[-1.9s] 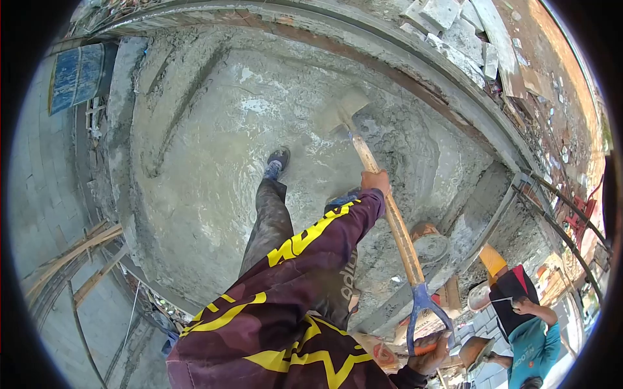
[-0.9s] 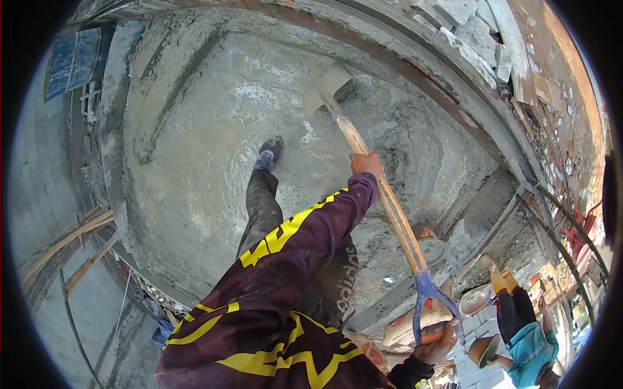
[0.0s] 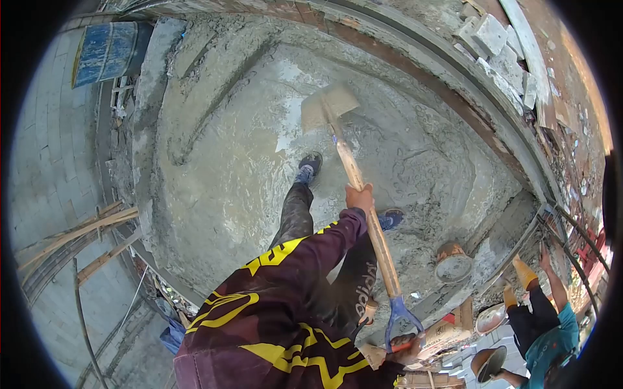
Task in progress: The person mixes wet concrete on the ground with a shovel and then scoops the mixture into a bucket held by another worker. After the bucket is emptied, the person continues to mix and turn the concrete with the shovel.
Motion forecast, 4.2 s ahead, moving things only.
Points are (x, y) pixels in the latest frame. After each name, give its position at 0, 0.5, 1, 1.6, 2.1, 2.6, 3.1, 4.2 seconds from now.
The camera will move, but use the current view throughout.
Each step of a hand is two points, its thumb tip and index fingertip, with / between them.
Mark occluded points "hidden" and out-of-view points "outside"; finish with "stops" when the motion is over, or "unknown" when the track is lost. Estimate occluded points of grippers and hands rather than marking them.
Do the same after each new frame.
shovel with wooden shaft and blue D-handle: (368, 209) (380, 202) (444, 286) (465, 369) outside outside (323, 369) (303, 334)
left hand: (368, 185)/(359, 188) (366, 167)/(358, 172) (443, 258)/(431, 259) (427, 296)/(418, 275) (361, 353)/(362, 330) (326, 322)/(323, 311) (284, 217)/(292, 214) (307, 202)/(308, 189)
right hand: (422, 338)/(410, 341) (452, 296)/(446, 300) (464, 388)/outside outside outside outside outside/(294, 388) (249, 355)/(251, 352)

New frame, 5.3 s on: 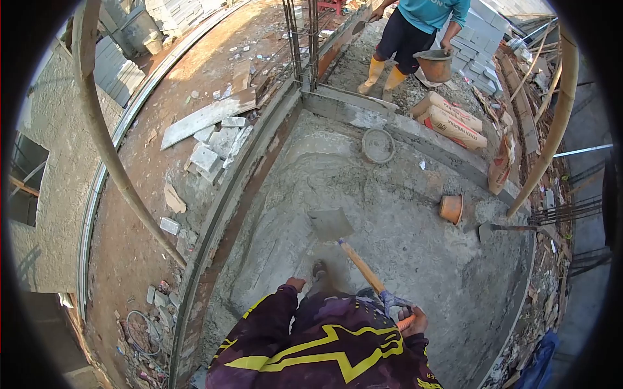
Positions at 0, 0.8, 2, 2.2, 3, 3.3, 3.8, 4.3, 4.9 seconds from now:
shovel with wooden shaft and blue D-handle: (360, 265) (372, 266) (374, 280) (380, 283) (386, 282) (386, 281) (391, 284) (397, 287) (386, 284)
left hand: (305, 281)/(303, 285) (303, 272)/(300, 272) (308, 295)/(306, 298) (316, 299)/(314, 301) (323, 296)/(319, 298) (320, 295)/(314, 293) (327, 275)/(323, 276) (324, 290)/(321, 287) (323, 287)/(321, 286)
right hand: (415, 307)/(414, 307) (412, 308)/(412, 307) (419, 313)/(415, 312) (420, 314)/(416, 313) stops

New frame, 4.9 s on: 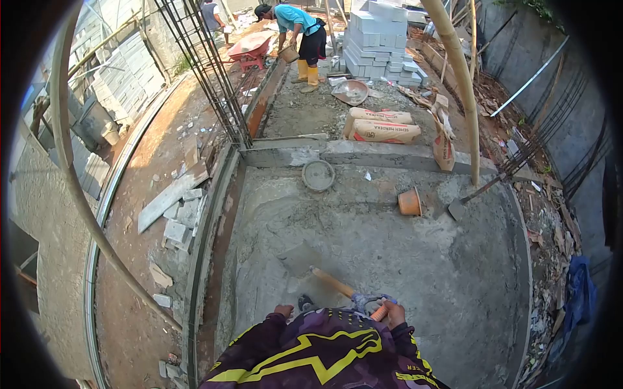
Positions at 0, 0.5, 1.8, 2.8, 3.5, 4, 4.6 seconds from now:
shovel with wooden shaft and blue D-handle: (333, 282) (317, 280) (287, 265) (286, 262) (289, 265) (289, 268) (292, 270)
left hand: (293, 308)/(292, 309) (289, 320)/(289, 319) (270, 315)/(271, 321) (273, 318)/(273, 317) (268, 318)/(265, 321) (266, 318)/(262, 321) (270, 321)/(270, 322)
right hand: (385, 300)/(380, 301) (380, 292)/(377, 292) (346, 255)/(346, 255) (344, 252)/(344, 252) (347, 259)/(347, 258) (346, 260)/(346, 260) (348, 268)/(348, 269)

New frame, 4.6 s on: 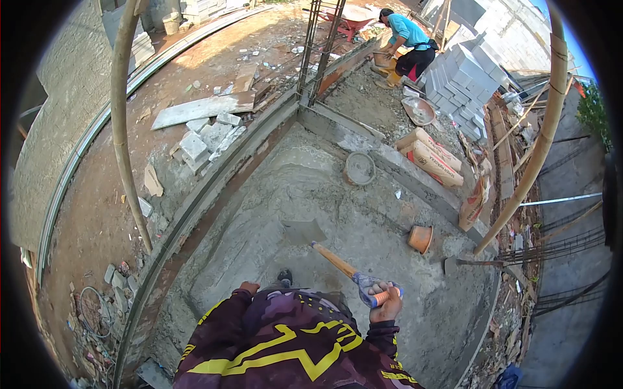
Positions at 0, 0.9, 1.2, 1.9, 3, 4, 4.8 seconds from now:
shovel with wooden shaft and blue D-handle: (335, 260) (339, 259) (349, 257) (360, 263) (342, 251) (327, 246) (328, 248)
left hand: (257, 287)/(256, 288) (251, 333)/(251, 321) (254, 326)/(258, 316) unknown
right hand: (392, 284)/(389, 284) (394, 283)/(391, 282) (395, 280)/(395, 278) (393, 284)/(394, 282) (383, 275)/(387, 273) (379, 265)/(381, 264) (380, 271)/(379, 269)

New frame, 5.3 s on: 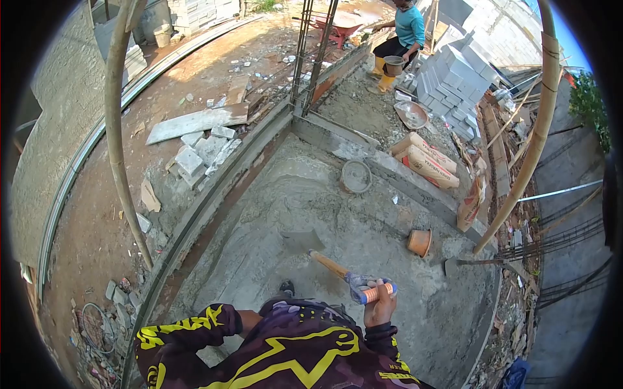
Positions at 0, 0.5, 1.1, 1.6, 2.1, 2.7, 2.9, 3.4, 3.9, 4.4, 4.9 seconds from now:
shovel with wooden shaft and blue D-handle: (330, 265) (333, 265) (333, 263) (336, 262) (339, 262) (343, 261) (345, 262) (345, 265) (343, 265) stops
left hand: (260, 345)/(271, 332) (262, 343)/(270, 332) (263, 343)/(272, 331) (266, 339)/(271, 329) (269, 338)/(274, 329) (265, 337)/(271, 328) (266, 337)/(271, 329) (269, 338)/(273, 328) (269, 340)/(273, 331) stops
right hand: (382, 282)/(381, 281) (382, 286)/(382, 284) (385, 284)/(384, 283) (387, 280)/(389, 278) (390, 280)/(391, 278) (393, 281)/(395, 279) (394, 281)/(396, 280) (394, 285)/(397, 283) (394, 287)/(394, 285) (394, 289)/(393, 287) (394, 292)/(394, 290)

